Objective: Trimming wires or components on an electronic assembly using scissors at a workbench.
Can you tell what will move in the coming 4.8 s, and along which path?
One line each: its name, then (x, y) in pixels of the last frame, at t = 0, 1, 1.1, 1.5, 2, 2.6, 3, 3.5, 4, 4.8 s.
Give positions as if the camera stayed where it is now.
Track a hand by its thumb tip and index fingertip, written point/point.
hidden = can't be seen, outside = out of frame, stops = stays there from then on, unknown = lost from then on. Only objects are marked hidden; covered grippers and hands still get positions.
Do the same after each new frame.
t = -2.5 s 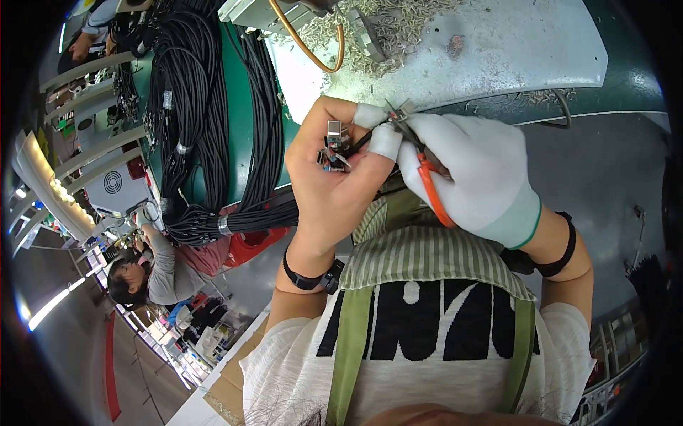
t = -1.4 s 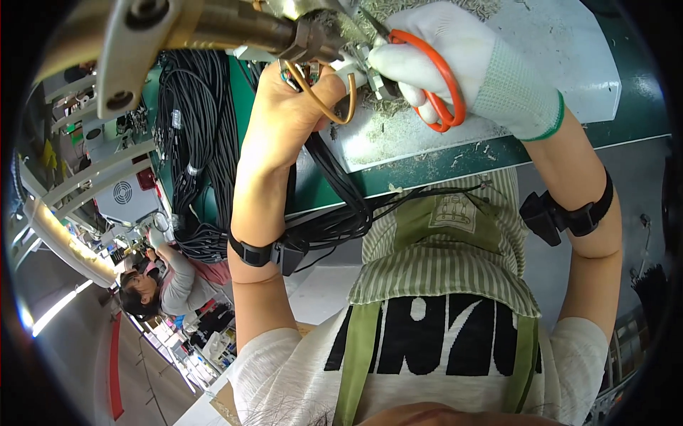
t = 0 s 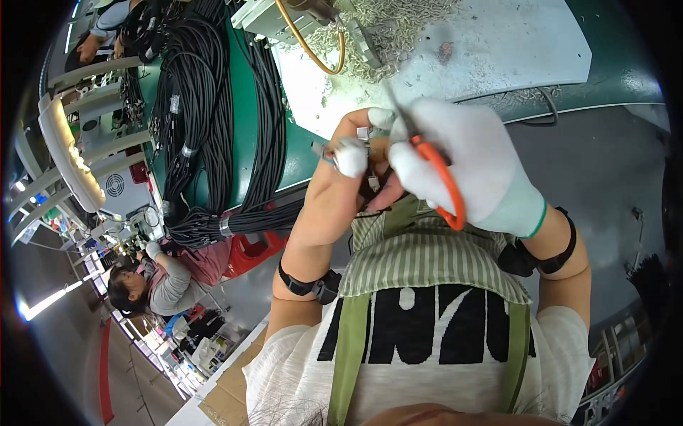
orange-handled scissors: (424, 152) (410, 192) (411, 179) (407, 182) (491, 130) (407, 169) (466, 95) outside outside outside
bunch of black cables with metal connectors: (363, 170) (333, 192) (328, 181) (322, 179) (367, 189) (326, 155) (292, 124) (298, 67) (299, 64) (310, 83)
left hand: (376, 142)/(388, 119) (379, 186)/(372, 158) (373, 169)/(364, 146) (363, 160)/(350, 146) (383, 166)/(380, 153) (369, 149)/(358, 126) (309, 83)/(312, 81) (328, 23)/(328, 31) (331, 18)/(331, 24) (318, 26)/(329, 36)
right hand: (403, 161)/(399, 143) (392, 187)/(400, 179) (393, 174)/(397, 160) (411, 165)/(413, 144) (438, 142)/(445, 127) (399, 160)/(402, 150) (428, 94)/(445, 107) outside/(372, 20) outside/(370, 18) (368, 19)/(378, 21)

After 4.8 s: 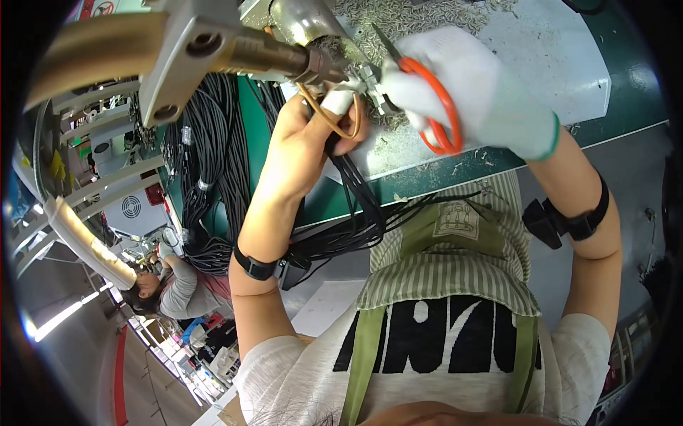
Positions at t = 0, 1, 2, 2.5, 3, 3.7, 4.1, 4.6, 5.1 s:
orange-handled scissors: (414, 75) (486, 230) (436, 237) (435, 240) (434, 226) (416, 62) (415, 54) (421, 55) (526, 166)
bunch of black cables with metal connectors: (336, 158) (388, 262) (347, 240) (351, 242) (356, 206) (332, 136) (340, 137) (348, 145) (331, 202)
left hand: (341, 92)/(352, 101) (423, 254)/(428, 230) (399, 225)/(386, 210) (398, 218)/(379, 201) (388, 185)/(385, 175) (354, 79)/(350, 95) (360, 81)/(356, 83) (363, 87)/(362, 84) (309, 180)/(337, 157)
right hand: (399, 106)/(407, 98) (457, 239)/(468, 232) (447, 224)/(442, 210) (424, 237)/(424, 227) (424, 220)/(426, 206) (380, 68)/(398, 92) (390, 66)/(409, 86) (408, 93)/(418, 84) (491, 164)/(496, 129)

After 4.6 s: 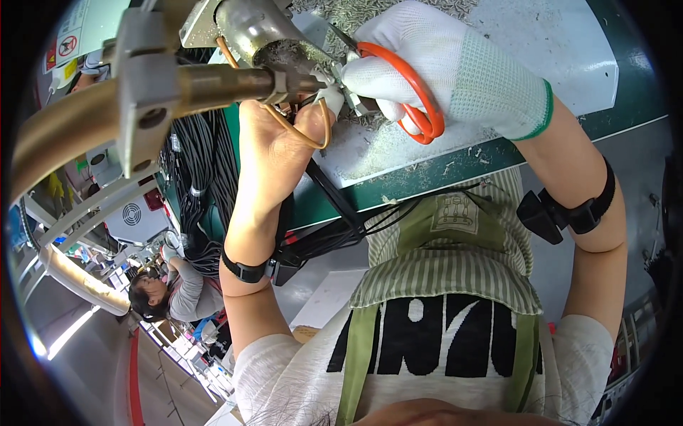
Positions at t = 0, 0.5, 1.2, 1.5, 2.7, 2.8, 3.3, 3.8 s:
orange-handled scissors: (384, 60) (516, 187) (467, 283) (471, 284) (426, 276) (422, 267) (423, 263) (389, 102)
bunch of black cables with metal connectors: (314, 168) (303, 229) (355, 300) (384, 324) (344, 280) (337, 274) (332, 246) (307, 177)
single black cable with metal connector: hidden (432, 188) (417, 220) (410, 232) stops
left hand: (325, 102)/(325, 98) (277, 209)/(304, 181) (406, 298)/(416, 278) (411, 275)/(420, 268) (384, 253)/(371, 246) (381, 248)/(360, 234) (375, 224)/(366, 212) (317, 111)/(325, 109)
right hand: (370, 109)/(383, 95) (473, 185)/(480, 143) (434, 290)/(444, 286) (442, 272)/(448, 297) (412, 269)/(409, 259) (411, 259)/(408, 249) (403, 260)/(416, 257) (342, 115)/(372, 128)

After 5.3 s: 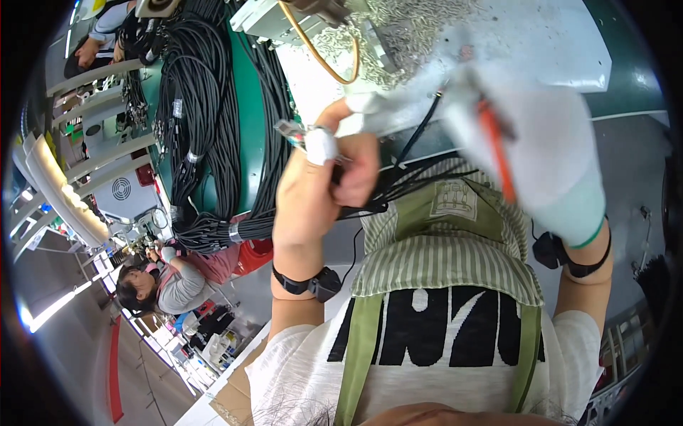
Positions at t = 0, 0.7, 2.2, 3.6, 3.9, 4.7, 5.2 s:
orange-handled scissors: (488, 119) (478, 169) (431, 185) outside outside (412, 1) (409, 0)
bunch of black cables with metal connectors: (331, 166) (375, 226) (349, 180) (320, 87) (324, 92) (323, 97) (326, 90)
left hand: (325, 128)/(361, 109) (422, 200)/(407, 171) (394, 160)/(382, 144) (350, 34)/(346, 26) (349, 38)/(345, 32) (348, 43)/(350, 36) (348, 39)/(352, 33)
right hand: (456, 117)/(466, 94) (448, 182)/(463, 193) (428, 161)/(439, 154) outside/(398, 25) (386, 9)/(401, 25) (378, 5)/(400, 38) (378, 1)/(397, 35)

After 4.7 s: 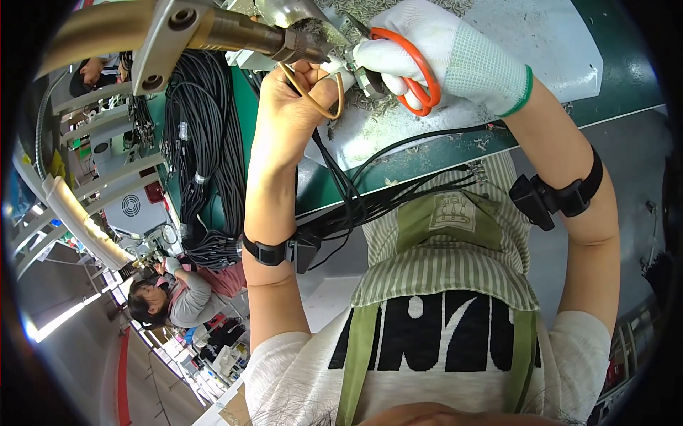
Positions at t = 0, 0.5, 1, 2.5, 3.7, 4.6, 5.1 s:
orange-handled scissors: (390, 45) (388, 42) (458, 108) (435, 236) (469, 146) (393, 32) (392, 36)
bunch of black cables with metal connectors: (316, 136) (318, 130) (288, 166) (352, 219) (325, 179) (322, 122) (325, 122)
left hand: (336, 84)/(337, 77) (336, 79)/(340, 73) (301, 133)/(319, 129) (388, 223)/(371, 206) (332, 131)/(331, 130) (341, 71)/(341, 68) (337, 71)/(338, 69)
right hand: (357, 53)/(380, 81) (358, 48)/(379, 77) (431, 114)/(437, 93) (438, 216)/(446, 209) (436, 150)/(445, 152) (363, 40)/(380, 63) (368, 60)/(392, 72)

